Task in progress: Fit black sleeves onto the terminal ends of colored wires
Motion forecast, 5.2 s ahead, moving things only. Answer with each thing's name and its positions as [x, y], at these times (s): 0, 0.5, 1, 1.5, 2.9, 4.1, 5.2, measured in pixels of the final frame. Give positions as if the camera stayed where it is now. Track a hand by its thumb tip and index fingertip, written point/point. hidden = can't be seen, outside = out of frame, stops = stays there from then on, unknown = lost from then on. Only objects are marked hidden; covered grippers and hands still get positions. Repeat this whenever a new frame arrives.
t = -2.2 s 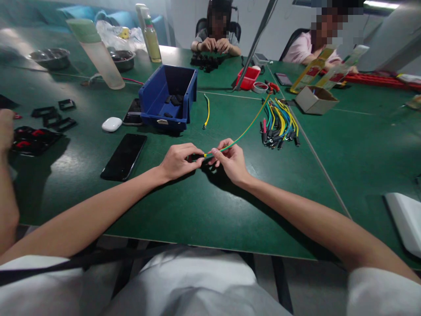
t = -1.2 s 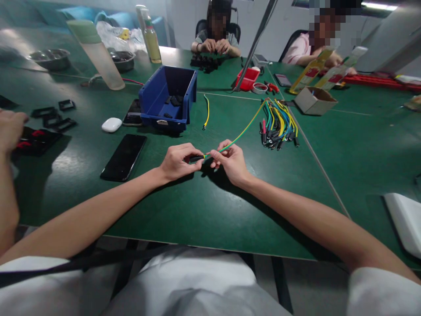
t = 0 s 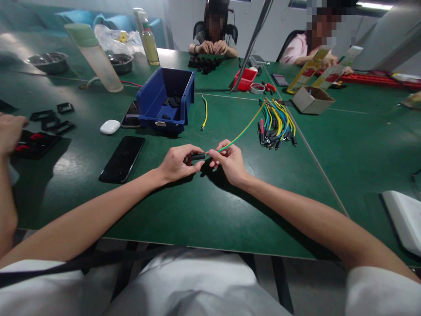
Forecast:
green-yellow wire: [239, 135] [241, 135] [242, 136] [243, 135] [243, 135] [250, 139] [246, 127]
black sleeve: [198, 157] [200, 156] [200, 155] [201, 156] [201, 156] [203, 156] [207, 155]
right hand: [208, 150]/[218, 150] [209, 149]/[219, 150] [208, 150]/[218, 151] [208, 151]/[217, 151] [207, 151]/[217, 152] [208, 151]/[218, 152] [208, 151]/[219, 132]

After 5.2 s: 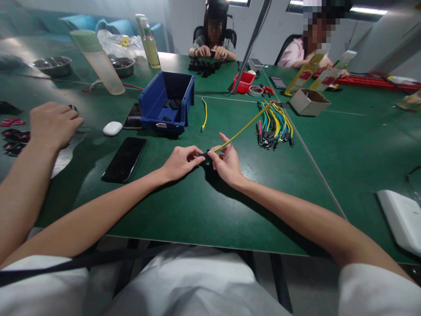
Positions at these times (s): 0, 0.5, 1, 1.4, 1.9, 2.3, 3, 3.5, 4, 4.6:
green-yellow wire: [243, 129] [246, 126] [240, 126] [243, 116] [236, 100] [247, 98] [265, 90] [271, 98] [269, 104] [267, 109]
black sleeve: [206, 155] [208, 150] [208, 152] [214, 144] [218, 137] [229, 133] [245, 126] [252, 128] [253, 132] [253, 135]
left hand: [205, 159]/[203, 158] [201, 157]/[203, 153] [196, 154]/[197, 151] stops
right hand: [208, 152]/[218, 134] [213, 146]/[223, 129] [213, 148]/[214, 143] [219, 140]/[219, 136] [222, 132]/[220, 125] [234, 127]/[233, 120] [249, 122]/[251, 112] [257, 124]/[257, 119] [259, 127]/[258, 124] [259, 130]/[260, 128]

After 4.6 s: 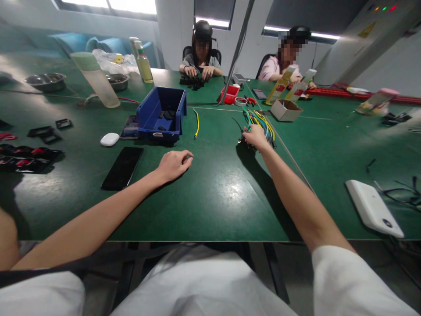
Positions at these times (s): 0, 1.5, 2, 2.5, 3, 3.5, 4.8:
left hand: [191, 160]/[192, 159] [176, 140]/[177, 137] [170, 122]/[172, 117] [171, 106]/[169, 99] [177, 125]/[176, 118] [176, 129]/[175, 124] unknown
right hand: [246, 135]/[246, 133] [241, 133]/[244, 131] [224, 137]/[226, 139] [223, 138]/[225, 139] [222, 135]/[224, 140] [221, 136]/[225, 141] [218, 138]/[222, 142]

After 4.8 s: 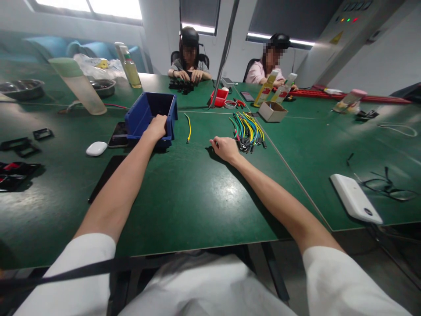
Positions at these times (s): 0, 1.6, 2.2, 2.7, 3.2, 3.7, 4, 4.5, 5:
green-yellow wire: [190, 127] [189, 124] [191, 125] [194, 127] [194, 129] [196, 129] [200, 130] [214, 131] [211, 127]
right hand: [211, 141]/[215, 145] [182, 136]/[190, 139] [187, 136]/[192, 136] [195, 137]/[198, 139] [198, 142]/[201, 143] [197, 145]/[204, 147] [201, 147]/[206, 149] [200, 152]/[204, 155] [199, 156]/[203, 158]

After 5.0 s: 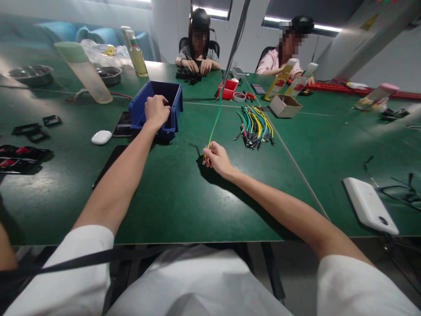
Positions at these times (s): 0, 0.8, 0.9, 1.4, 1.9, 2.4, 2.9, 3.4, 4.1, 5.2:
green-yellow wire: [216, 120] [218, 118] [217, 118] [217, 121] [220, 121] [224, 121] [237, 124] [240, 127] [245, 133] [245, 137]
black sleeve: hidden [172, 119] [176, 129] [187, 156] [188, 158] stops
left hand: [169, 107]/[166, 103] [178, 122]/[178, 118] [183, 130]/[183, 127] [192, 159]/[194, 154] [193, 162]/[193, 157] [195, 163]/[195, 158] [196, 165]/[197, 160] [196, 164]/[198, 159] stops

